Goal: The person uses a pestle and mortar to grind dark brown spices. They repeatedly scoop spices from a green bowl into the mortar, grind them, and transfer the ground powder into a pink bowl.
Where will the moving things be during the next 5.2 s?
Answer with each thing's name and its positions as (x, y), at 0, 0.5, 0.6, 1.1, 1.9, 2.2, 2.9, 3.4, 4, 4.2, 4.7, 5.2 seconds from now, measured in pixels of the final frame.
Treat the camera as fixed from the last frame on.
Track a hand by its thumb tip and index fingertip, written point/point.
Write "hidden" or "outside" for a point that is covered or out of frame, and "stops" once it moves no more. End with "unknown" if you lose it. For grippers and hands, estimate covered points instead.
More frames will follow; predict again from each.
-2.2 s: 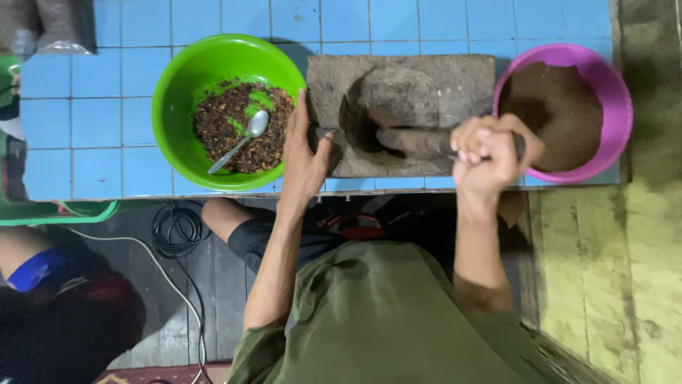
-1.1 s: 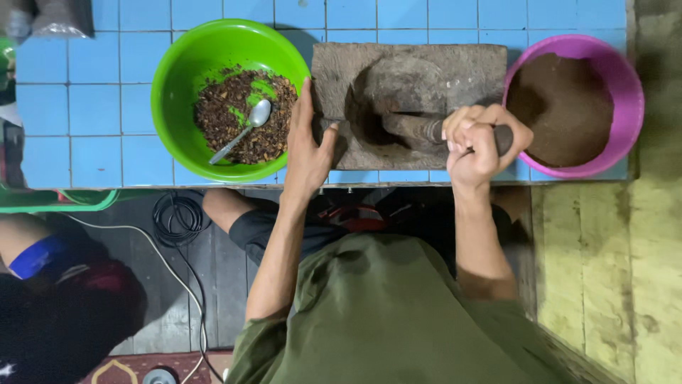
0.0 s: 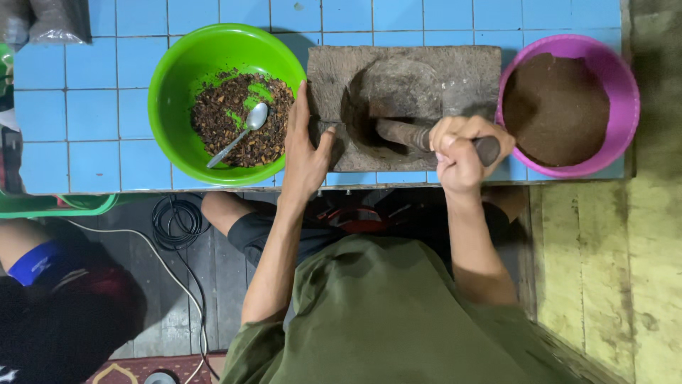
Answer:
wooden pestle with dark handle: (420, 137) (407, 148) (405, 135) (433, 143) (440, 128) (445, 137) (463, 149) (445, 148) (441, 154) (418, 137) (464, 149) (453, 150)
right hand: (444, 141)/(458, 151) (426, 161)/(436, 177) (416, 139)/(427, 155) (464, 140)/(483, 143) (489, 124)/(494, 146) (509, 145)/(512, 163) (538, 141)/(544, 163) (512, 144)/(517, 166) (494, 157)/(503, 175) (459, 143)/(474, 159) (528, 143)/(533, 169) (495, 148)/(502, 164)

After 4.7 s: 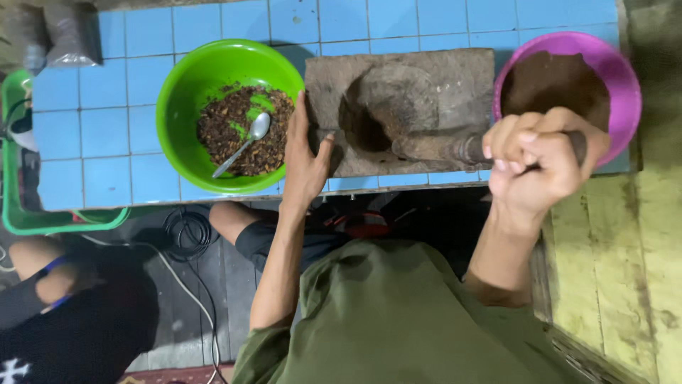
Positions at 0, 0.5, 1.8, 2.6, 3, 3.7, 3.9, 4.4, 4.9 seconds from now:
wooden pestle with dark handle: (457, 147) (447, 149) (454, 142) (422, 136) (440, 148) (402, 143) (405, 148) (407, 142) (440, 140)
right hand: (519, 138)/(526, 164) (487, 145)/(496, 161) (511, 142)/(522, 163) (450, 146)/(462, 160) (474, 146)/(487, 160) (404, 153)/(420, 168) (407, 155)/(421, 179) (438, 148)/(430, 167) (478, 130)/(490, 132)

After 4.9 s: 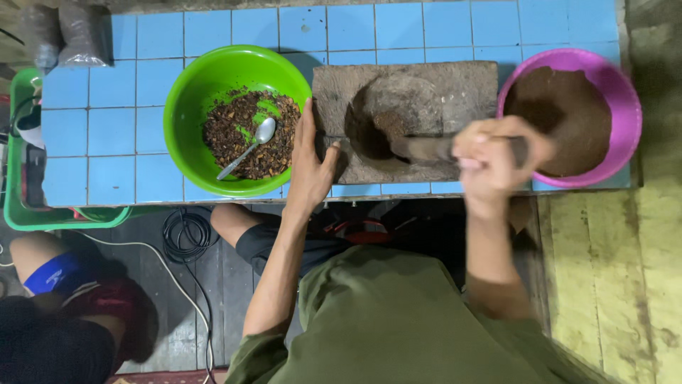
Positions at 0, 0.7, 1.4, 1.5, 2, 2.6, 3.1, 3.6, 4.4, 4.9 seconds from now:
wooden pestle with dark handle: (442, 149) (439, 135) (434, 137) (443, 146) (431, 145) (428, 147) (415, 142) (456, 148) (435, 147) (447, 132)
right hand: (479, 140)/(492, 143) (477, 122)/(483, 145) (462, 120)/(471, 143) (473, 131)/(479, 147) (459, 144)/(468, 161) (446, 144)/(457, 164) (412, 135)/(419, 159) (501, 128)/(505, 153) (475, 145)/(483, 163) (510, 114)/(513, 136)

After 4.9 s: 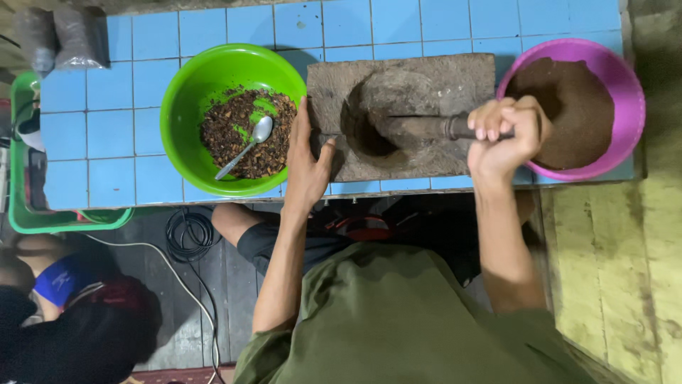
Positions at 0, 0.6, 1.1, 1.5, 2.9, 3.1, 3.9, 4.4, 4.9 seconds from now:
wooden pestle with dark handle: (442, 127) (419, 144) (400, 145) (409, 157) (426, 142) (449, 147) (421, 153) (403, 161) (444, 143)
right hand: (505, 108)/(509, 130) (444, 153)/(457, 170) (409, 159)/(423, 172) (428, 172)/(441, 186) (462, 146)/(469, 161) (501, 148)/(503, 162) (460, 166)/(472, 174) (420, 176)/(433, 196) (499, 155)/(501, 169)

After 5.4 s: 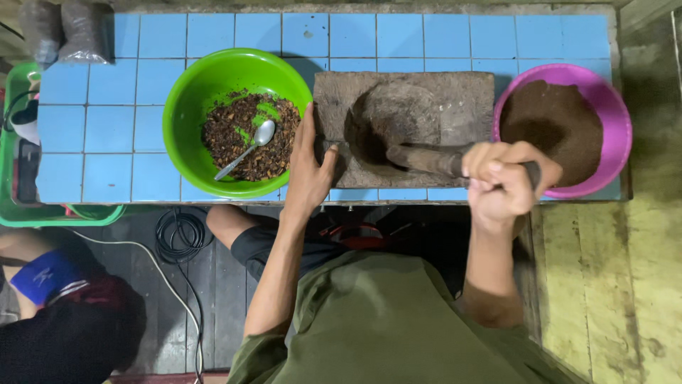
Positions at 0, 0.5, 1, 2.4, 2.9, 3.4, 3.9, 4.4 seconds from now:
wooden pestle with dark handle: (440, 161) (437, 168) (426, 165) (424, 160) (433, 160) (433, 167) (413, 175) (427, 165)
right hand: (491, 172)/(497, 184) (466, 175)/(477, 190) (467, 168)/(473, 185) (466, 162)/(469, 169) (481, 156)/(486, 173) (480, 170)/(487, 184) (447, 191)/(457, 204) (468, 165)/(474, 177)

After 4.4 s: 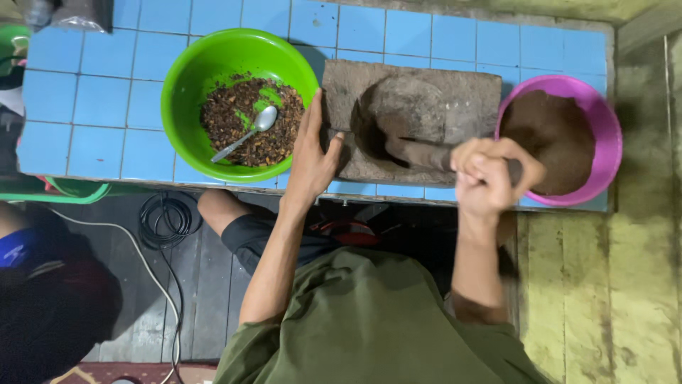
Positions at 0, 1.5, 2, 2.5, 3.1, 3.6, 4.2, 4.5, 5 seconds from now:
wooden pestle with dark handle: (436, 157) (456, 155) (459, 150) (492, 163) (495, 162) (532, 164) (529, 156) (494, 149) (594, 176)
right hand: (478, 159)/(482, 172) (520, 159)/(517, 177) (559, 158)/(551, 176) (593, 174)/(591, 194) (592, 175)/(587, 195) (660, 182)/(649, 214) (654, 152)/(644, 184) (608, 150)/(591, 172) outside

